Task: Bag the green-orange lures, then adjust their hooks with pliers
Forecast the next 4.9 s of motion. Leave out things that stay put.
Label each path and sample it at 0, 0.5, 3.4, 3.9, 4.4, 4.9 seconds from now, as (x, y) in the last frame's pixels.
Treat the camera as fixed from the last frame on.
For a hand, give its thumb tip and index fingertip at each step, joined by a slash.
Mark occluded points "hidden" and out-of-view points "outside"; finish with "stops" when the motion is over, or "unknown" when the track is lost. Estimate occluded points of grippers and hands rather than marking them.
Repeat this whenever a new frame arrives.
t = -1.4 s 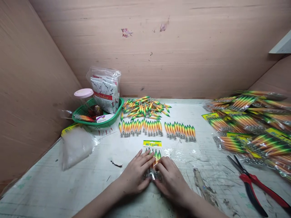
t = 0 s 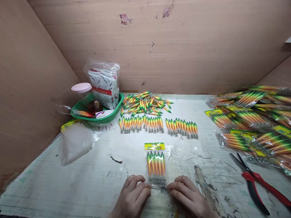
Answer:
clear lure bag with yellow header: (156, 165) (158, 168) (251, 120) (254, 120) stops
clear lure bag with yellow header: hidden hidden hidden hidden (143, 134) (140, 144)
right hand: (177, 203)/(170, 200) (176, 188)/(173, 193) (226, 123)/(230, 120) (178, 167)/(167, 159) (188, 141)/(187, 140) (201, 137)/(201, 138)

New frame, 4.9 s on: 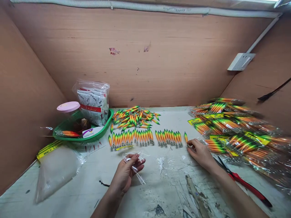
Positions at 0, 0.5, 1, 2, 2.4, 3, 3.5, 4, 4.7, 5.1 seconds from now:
clear lure bag with yellow header: (131, 160) (134, 162) (136, 165) (135, 160) (136, 162) (135, 163) (135, 163) (141, 165) (138, 162) (137, 163)
green-orange lure: (186, 139) (156, 175) (152, 173) (135, 159) (131, 161) (132, 162) (132, 163) (138, 163) (134, 165) (132, 167)
pair of green-orange lures: (179, 138) (179, 138) (179, 138) (179, 138) (179, 138) (180, 139) (184, 144) (152, 167) (140, 157) (140, 157)
left hand: (139, 155)/(136, 157) (140, 155)/(136, 159) (142, 157)/(139, 161) (138, 157)/(149, 153) (134, 155)/(143, 150) (135, 155)/(142, 151) (135, 155)/(139, 151) (142, 160)/(148, 154) (142, 160)/(149, 153) (143, 162)/(150, 158)
right hand: (187, 146)/(187, 147) (172, 197)/(162, 195) (169, 190)/(159, 190) (150, 171)/(142, 162) (178, 158)/(174, 151) (181, 146)/(179, 144) (190, 160)/(185, 154) (165, 183)/(156, 183) (159, 165)/(155, 165) (157, 164)/(156, 166)

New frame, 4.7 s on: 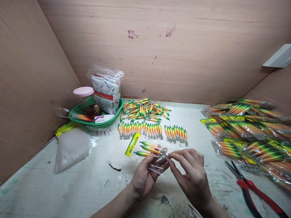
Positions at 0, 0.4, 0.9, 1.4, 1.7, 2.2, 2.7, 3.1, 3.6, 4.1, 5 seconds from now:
clear lure bag with yellow header: (148, 153) (148, 153) (148, 154) (148, 156) (148, 156) (153, 161) stops
green-orange lure: (144, 154) (143, 156) (144, 157) (144, 155) (144, 155) (149, 159) (150, 163) stops
pair of green-orange lures: (151, 148) (151, 149) (149, 149) (149, 152) (149, 152) (154, 156) (155, 161) (156, 159) (157, 160) (157, 158) (155, 159)
left hand: (153, 152)/(160, 146) (153, 153)/(160, 151) (153, 154)/(161, 150) (152, 152)/(162, 149) (154, 153)/(163, 150) (156, 154)/(167, 155) (150, 150)/(155, 148) (153, 153)/(155, 147) (156, 154)/(155, 147) (156, 154)/(159, 150) (153, 152)/(156, 148)
right hand: (171, 158)/(168, 158) (170, 158)/(168, 159) (168, 160)/(166, 163) (169, 162)/(166, 163) (168, 163)/(166, 165) (176, 163)/(168, 161) (173, 174)/(174, 176) (172, 175)/(164, 165) (177, 173)/(169, 168) (175, 173)/(167, 162) (181, 171)/(174, 161)

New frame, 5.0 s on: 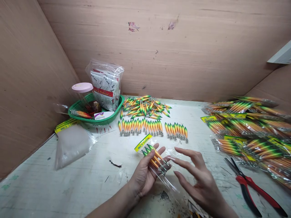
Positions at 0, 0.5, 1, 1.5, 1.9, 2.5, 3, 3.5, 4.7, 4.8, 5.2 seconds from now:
green-orange lure: (186, 133) (186, 133) (178, 140) (162, 152) (157, 150) (157, 151) (157, 150) (156, 151) hidden hidden hidden
green-orange lure: (183, 131) (183, 131) (183, 131) (183, 131) (183, 131) (185, 131) (189, 131) hidden (164, 152) (164, 153) (165, 155)
left hand: (153, 149)/(156, 145) (154, 149)/(157, 147) (154, 149)/(155, 146) (155, 150)/(159, 148) (154, 149)/(157, 146) (154, 149)/(157, 147) (153, 149)/(157, 147) (155, 149)/(157, 147) (158, 152)/(162, 152) (158, 152)/(162, 152) (162, 156)/(162, 154)
right hand: (182, 168)/(175, 158) (188, 140)/(187, 140) unknown

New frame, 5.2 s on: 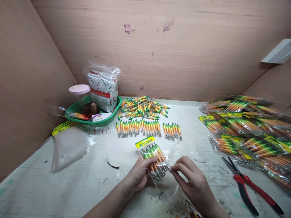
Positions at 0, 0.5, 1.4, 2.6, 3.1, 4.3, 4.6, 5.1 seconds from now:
left hand: (159, 157)/(159, 155) (162, 187)/(163, 158) (159, 178)/(166, 160) (153, 175)/(164, 159) (153, 182)/(146, 166) (152, 180)/(143, 168) stops
right hand: (175, 168)/(173, 173) (170, 176)/(168, 181) (166, 172)/(161, 174) (165, 173)/(159, 171) (158, 192)/(157, 197) (173, 187)/(179, 194) (169, 189)/(167, 192) (158, 191)/(161, 199)

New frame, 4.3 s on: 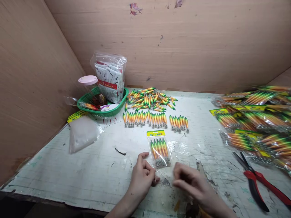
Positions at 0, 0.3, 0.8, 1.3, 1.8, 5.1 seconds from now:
left hand: (157, 167)/(148, 156) (157, 167)/(148, 156) (157, 168)/(149, 156) (144, 168)/(145, 155) (154, 175)/(157, 181) unknown
right hand: (177, 175)/(182, 182) (172, 176)/(170, 179) (162, 177)/(164, 184) (227, 157)/(221, 152) (179, 181)/(172, 181) (199, 152)/(195, 149)

